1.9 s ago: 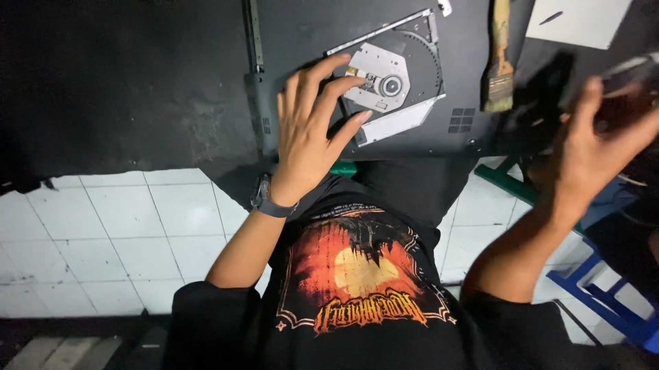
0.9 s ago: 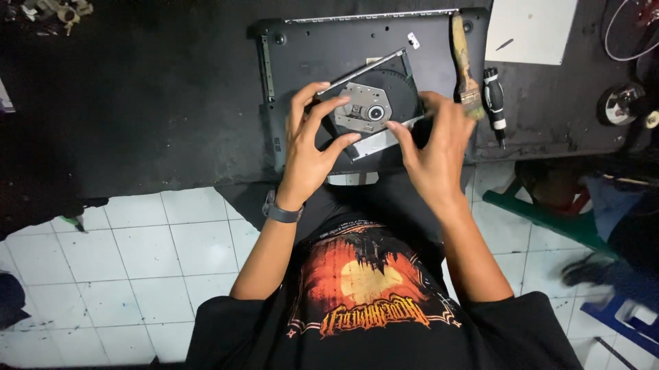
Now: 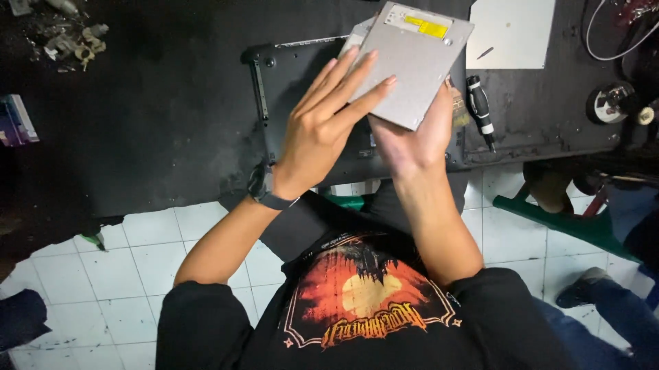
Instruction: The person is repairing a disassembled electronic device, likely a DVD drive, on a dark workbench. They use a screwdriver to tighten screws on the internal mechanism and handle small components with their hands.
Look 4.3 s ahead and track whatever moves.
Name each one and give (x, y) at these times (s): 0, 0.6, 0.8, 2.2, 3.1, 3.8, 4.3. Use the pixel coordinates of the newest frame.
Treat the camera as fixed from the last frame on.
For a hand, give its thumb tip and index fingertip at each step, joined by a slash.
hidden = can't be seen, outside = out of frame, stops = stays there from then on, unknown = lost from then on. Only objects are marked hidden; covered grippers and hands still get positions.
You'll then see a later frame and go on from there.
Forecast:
slim DVD drive: (412, 64) (413, 73) (395, 36) (335, 104) (322, 97) stops
tiny screw: hidden hidden hidden (451, 124) hidden (380, 139) (372, 142)
left hand: (354, 100)/(387, 81) (361, 95)/(390, 88) (328, 69)/(349, 47) (331, 153)/(294, 113) (337, 98)/(408, 76) (292, 87)/(371, 34) (294, 102)/(366, 36)
right hand: (426, 64)/(402, 38) (413, 70)/(396, 39) (428, 58)/(393, 38) (448, 77)/(406, 61) (350, 163)/(332, 84) (384, 139)/(387, 130) (375, 144)/(380, 135)

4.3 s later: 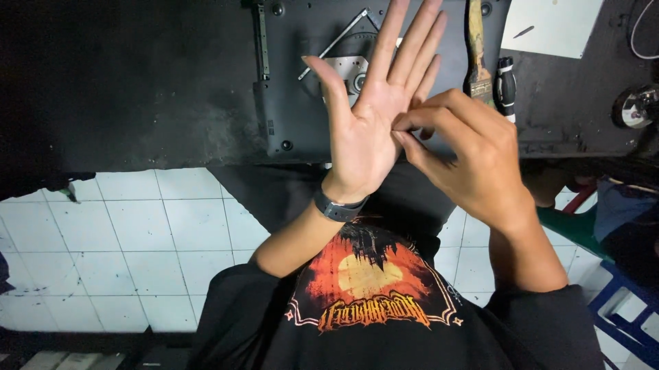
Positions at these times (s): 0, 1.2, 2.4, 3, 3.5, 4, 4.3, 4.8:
slim DVD drive: (356, 67) (356, 67) (345, 81) (343, 81) (349, 72) (339, 77) stops
left hand: (309, 70)/outside (346, 108)/(338, 82) (342, 110)/(336, 94) stops
right hand: (396, 131)/(403, 122) (421, 105)/(420, 116) (345, 78)/(345, 72) (356, 76)/(351, 73) (401, 72)/(388, 67) (360, 84)/(343, 79) (374, 84)/(343, 80) (378, 87)/(344, 80)

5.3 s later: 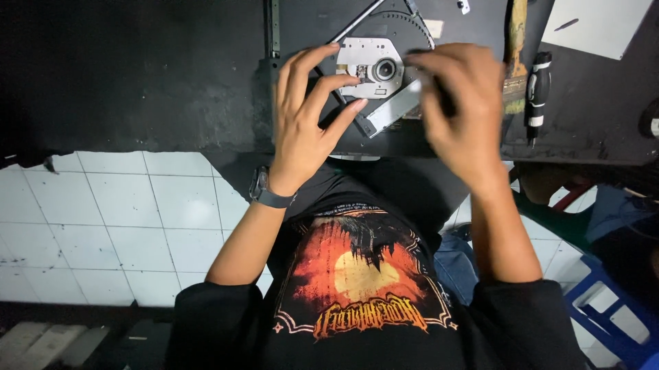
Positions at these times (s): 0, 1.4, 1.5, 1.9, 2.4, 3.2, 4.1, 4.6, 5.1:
black and white screwdriver: (539, 94) (432, 55) (430, 55) (425, 51) (424, 56) (423, 58) (419, 64) stops
right hand: (426, 79)/(412, 61) (411, 63)/(435, 41) (410, 61)/(430, 40) (405, 64)/(439, 25) (403, 64)/(426, 39) (402, 62)/(428, 38) (403, 67)/(428, 50) (400, 68)/(430, 50) (403, 69)/(425, 56)

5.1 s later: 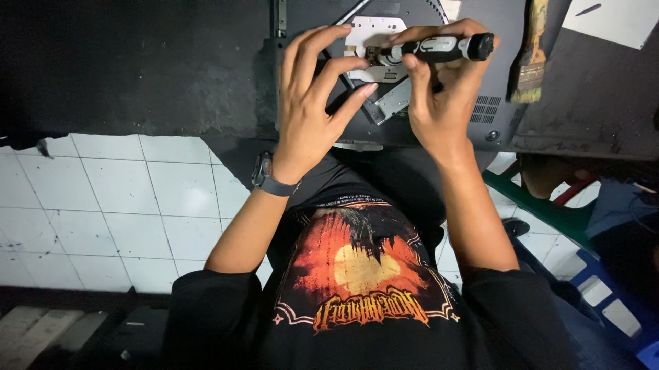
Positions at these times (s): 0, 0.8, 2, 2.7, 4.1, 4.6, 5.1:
right hand: (417, 51)/(443, 36) (415, 50)/(437, 39) (412, 51)/(438, 43) (407, 52)/(434, 51) (409, 56)/(435, 48) (408, 55)/(436, 48) (415, 54)/(446, 46)

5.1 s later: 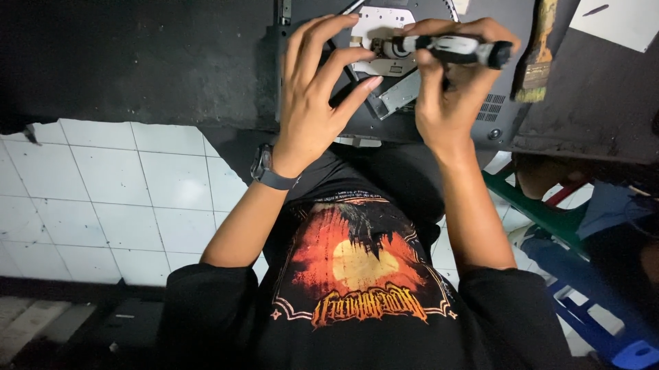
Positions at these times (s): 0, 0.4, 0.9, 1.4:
black and white screwdriver: (449, 47) (622, 102) (606, 105) (622, 94)
left hand: (378, 76)/(369, 55) (379, 74)/(371, 61) (378, 71)/(380, 50) (377, 72)/(380, 46)
right hand: (425, 46)/(457, 39) (642, 118)/outside (630, 108)/outside (606, 93)/(658, 83)

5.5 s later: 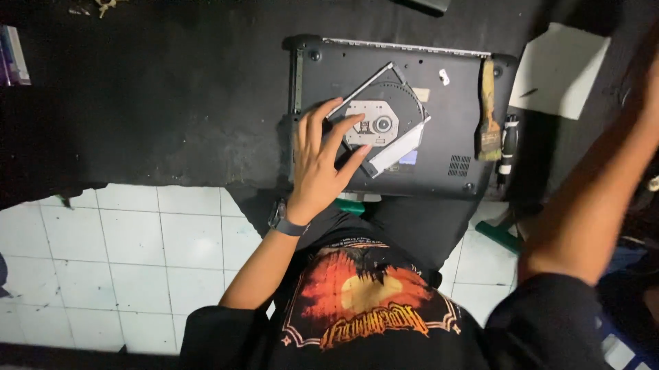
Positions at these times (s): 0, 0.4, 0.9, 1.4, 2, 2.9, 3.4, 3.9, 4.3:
black and white screwdriver: (509, 147) (509, 147) (509, 147) (518, 145) (450, 135) (434, 122) (455, 143) (553, 151) (533, 149)
slim DVD drive: (380, 120) (382, 125) (385, 124) (386, 127) (389, 134) (388, 130) (388, 132) (392, 133) (412, 144)
left hand: (366, 144)/(363, 117) (368, 150)/(364, 129) (386, 167)/(364, 114) (381, 163)/(355, 108) (380, 165)/(363, 111) (381, 165)/(362, 111) (381, 166)/(364, 114) (380, 167)/(365, 119) (374, 306)/(396, 288)
right hand: (649, 2)/outside (524, 183)/(526, 187) (510, 160)/(524, 157) (516, 152)/(530, 141) (431, 131)/(497, 113) (418, 123)/(472, 106) (435, 141)/(510, 142) (537, 154)/(587, 131) (524, 156)/(576, 126)

